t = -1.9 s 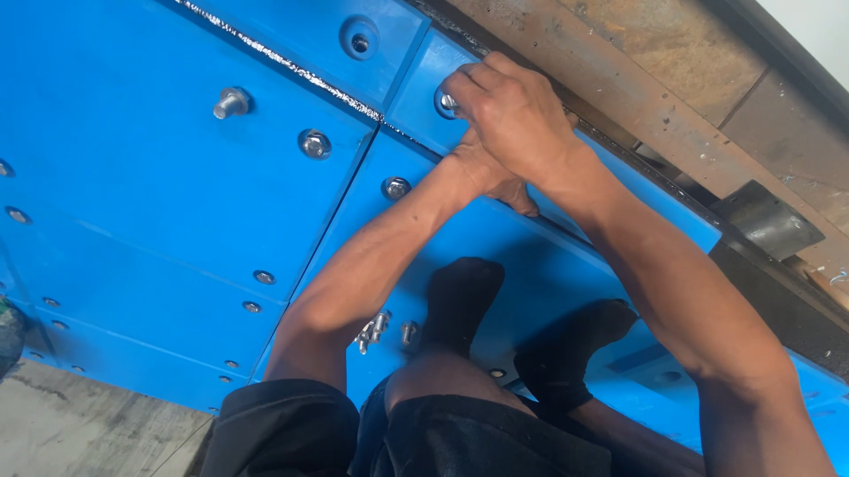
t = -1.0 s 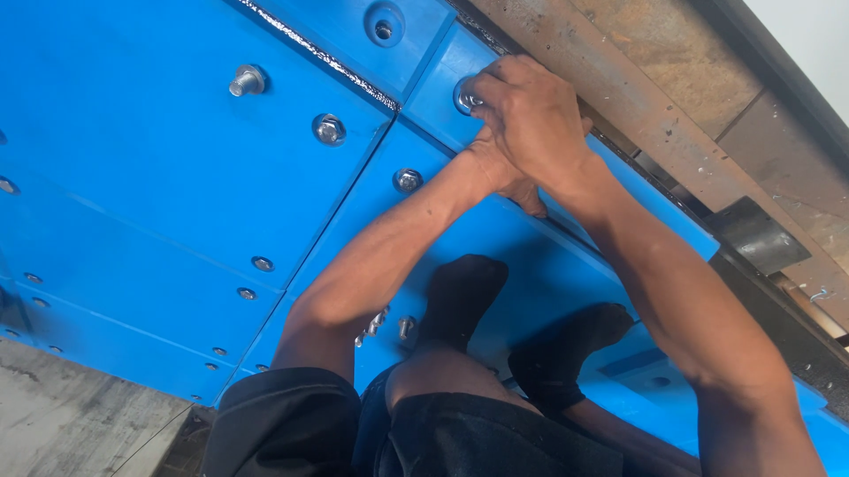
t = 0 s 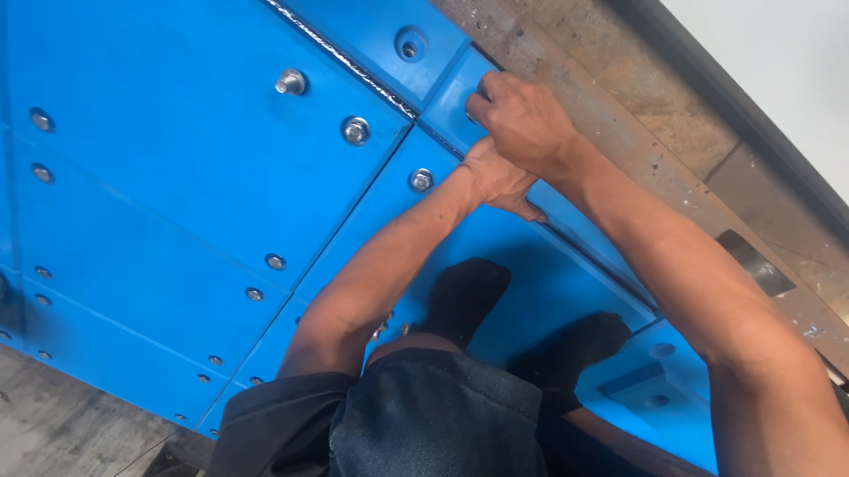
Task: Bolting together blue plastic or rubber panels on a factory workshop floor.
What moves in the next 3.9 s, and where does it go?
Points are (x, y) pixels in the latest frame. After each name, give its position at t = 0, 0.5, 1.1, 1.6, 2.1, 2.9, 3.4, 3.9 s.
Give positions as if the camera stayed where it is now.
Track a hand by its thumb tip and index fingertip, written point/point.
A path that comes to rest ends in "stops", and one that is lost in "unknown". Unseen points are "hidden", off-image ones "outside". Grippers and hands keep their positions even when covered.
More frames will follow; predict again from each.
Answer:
narrow blue plastic panel: (560, 205) (561, 208) (565, 203) (570, 203) (572, 197) (569, 194) (574, 190) (565, 189)
left hand: (537, 229)/(547, 155) (541, 221)/(538, 158) (547, 212)/(531, 164) (548, 211)/(546, 154) (551, 206)/(560, 146) (549, 204)/(551, 155) (554, 196)/(571, 143) (548, 196)/(562, 144)
right hand: (487, 121)/(480, 110) (482, 112)/(480, 103) (491, 113)/(490, 95) (482, 120)/(497, 83) (513, 107)/(478, 84) (473, 108)/(489, 80) (516, 111)/(475, 90) (507, 99)/(480, 86)

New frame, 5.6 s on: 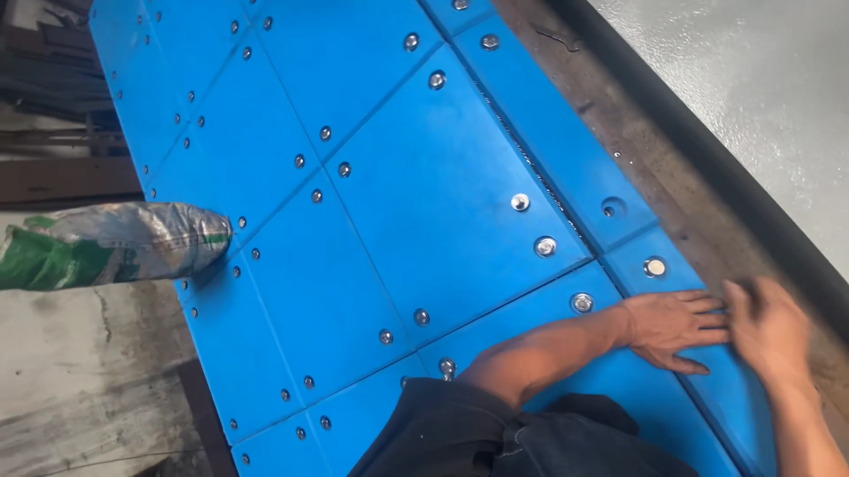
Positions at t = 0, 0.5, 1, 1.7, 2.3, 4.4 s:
narrow blue plastic panel: (716, 364) (730, 369) (735, 383) (746, 379) stops
left hand: (703, 373)/(729, 333) (712, 379)/(741, 333) (718, 368)/(734, 331) (719, 346)/(731, 328) (745, 347)/(763, 338) (455, 451)/(417, 411)

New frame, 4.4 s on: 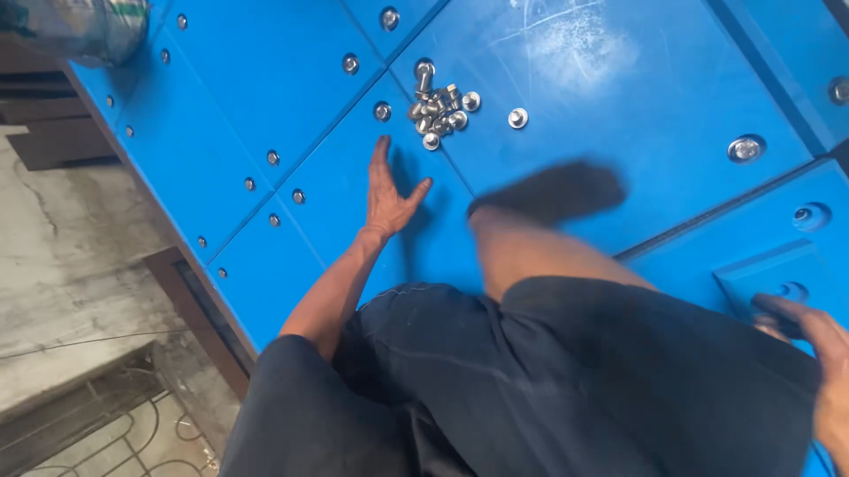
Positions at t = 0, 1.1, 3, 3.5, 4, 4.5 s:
pile of silver bolts: (440, 111) (471, 145) (534, 144) stops
left hand: (422, 178)/(378, 139) (480, 169)/(483, 129) outside outside outside (788, 135)/(814, 115)
right hand: (752, 346)/(763, 309) (485, 156)/(482, 111) unknown

